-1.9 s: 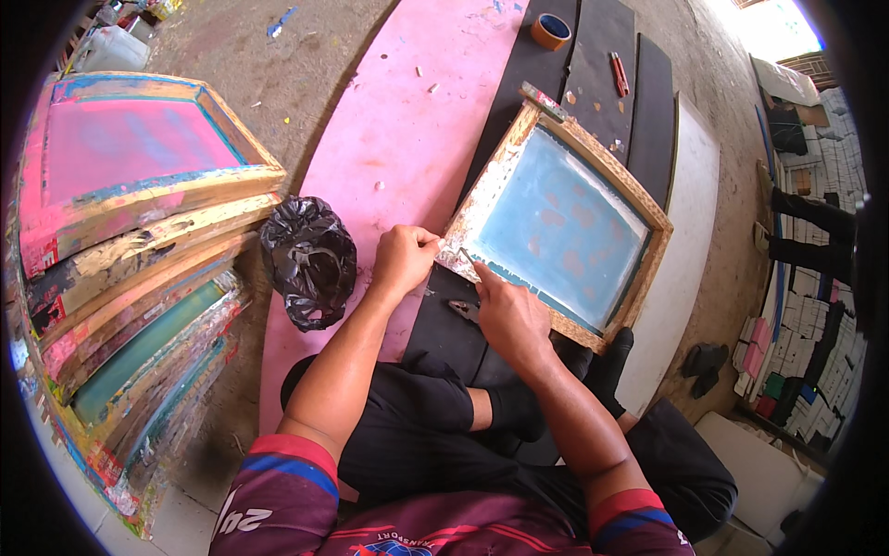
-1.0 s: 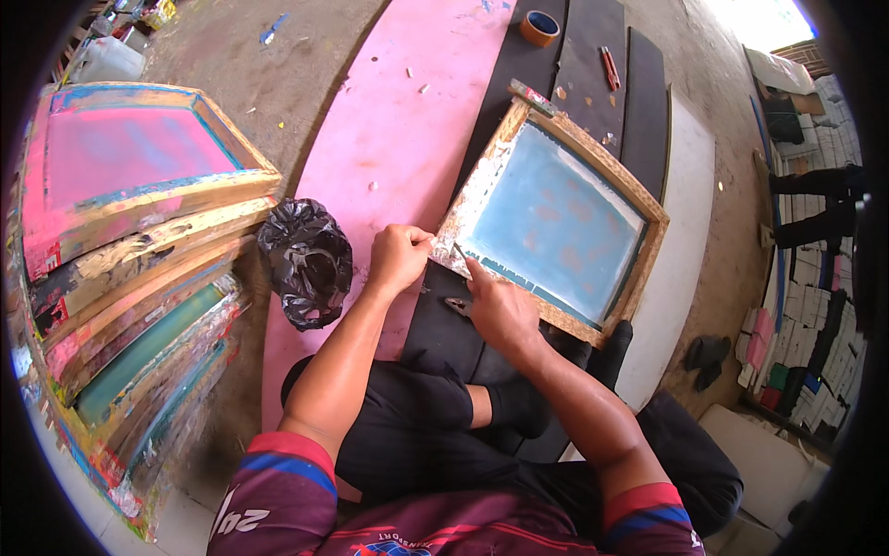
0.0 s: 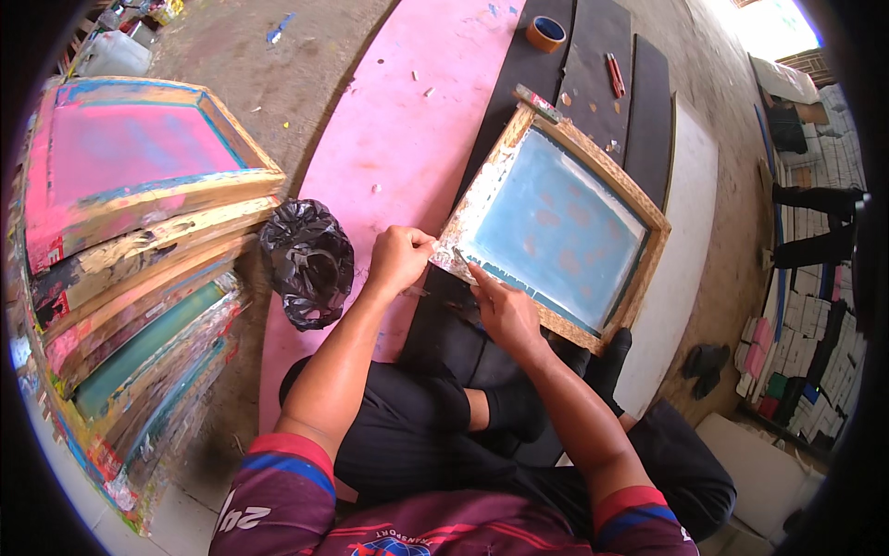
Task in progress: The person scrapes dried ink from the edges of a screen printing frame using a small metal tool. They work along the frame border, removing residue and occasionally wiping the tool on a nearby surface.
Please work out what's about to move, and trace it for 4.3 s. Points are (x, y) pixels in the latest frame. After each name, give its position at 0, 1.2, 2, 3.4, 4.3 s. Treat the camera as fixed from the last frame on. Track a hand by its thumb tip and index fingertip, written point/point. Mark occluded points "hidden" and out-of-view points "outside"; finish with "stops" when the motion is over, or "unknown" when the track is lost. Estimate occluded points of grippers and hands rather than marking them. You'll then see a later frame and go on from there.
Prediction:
small metal scraper tool: (467, 263) (478, 240) (478, 241) (483, 233) (478, 245)
left hand: (435, 243)/(431, 241) (442, 238)/(440, 226) stops
right hand: (473, 286)/(475, 261) (486, 268)/(484, 247) (494, 256)/(483, 247) (492, 254)/(486, 233) (490, 274)/(487, 249)

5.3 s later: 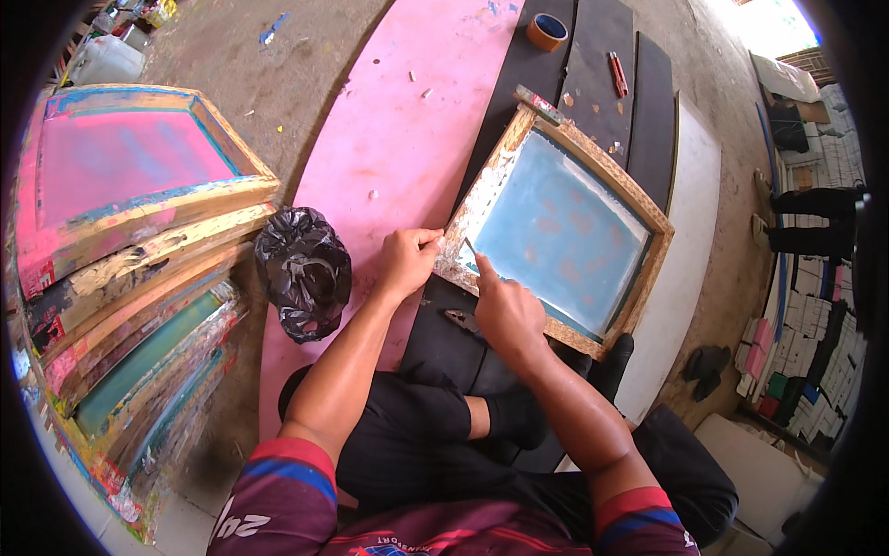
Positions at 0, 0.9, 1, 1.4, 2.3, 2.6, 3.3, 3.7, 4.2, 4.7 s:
small metal scraper tool: (475, 252) (475, 254) (473, 254) (475, 254) (480, 244) (480, 244) (480, 244) (490, 240) (484, 239) (480, 238)
right hand: (482, 286)/(481, 261) (481, 280)/(484, 255) (482, 276)/(480, 258) (488, 274)/(482, 259) (489, 274)/(487, 250) (483, 260)/(484, 235) (487, 264)/(484, 244) (497, 260)/(493, 243) (493, 266)/(491, 243) (484, 263)/(484, 238)

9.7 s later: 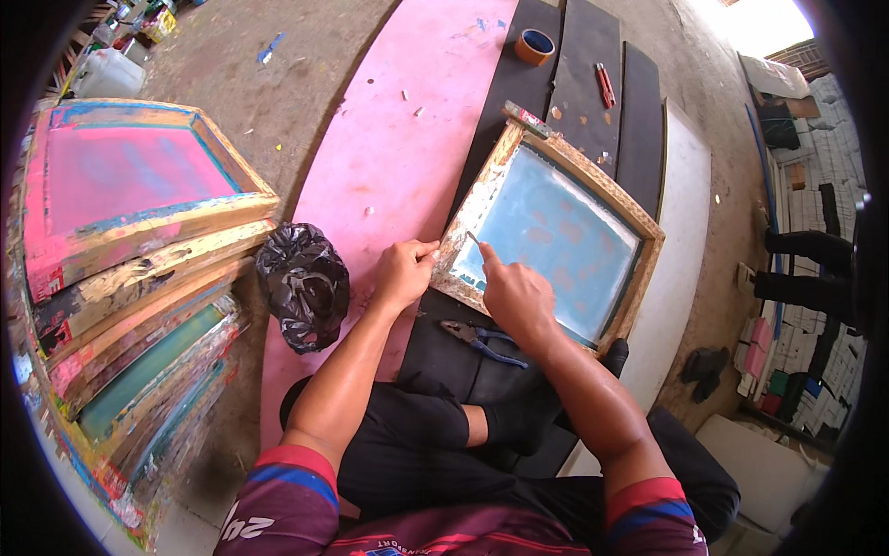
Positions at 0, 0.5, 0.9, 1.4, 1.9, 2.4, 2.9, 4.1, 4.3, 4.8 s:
small metal scraper tool: (479, 243) (479, 243) (481, 246) (483, 233) (483, 225) stops
right hand: (489, 273)/(488, 252) (485, 259)/(486, 238) (494, 263)/(484, 248) (496, 256)/(489, 235) (496, 246)/(491, 228) stops

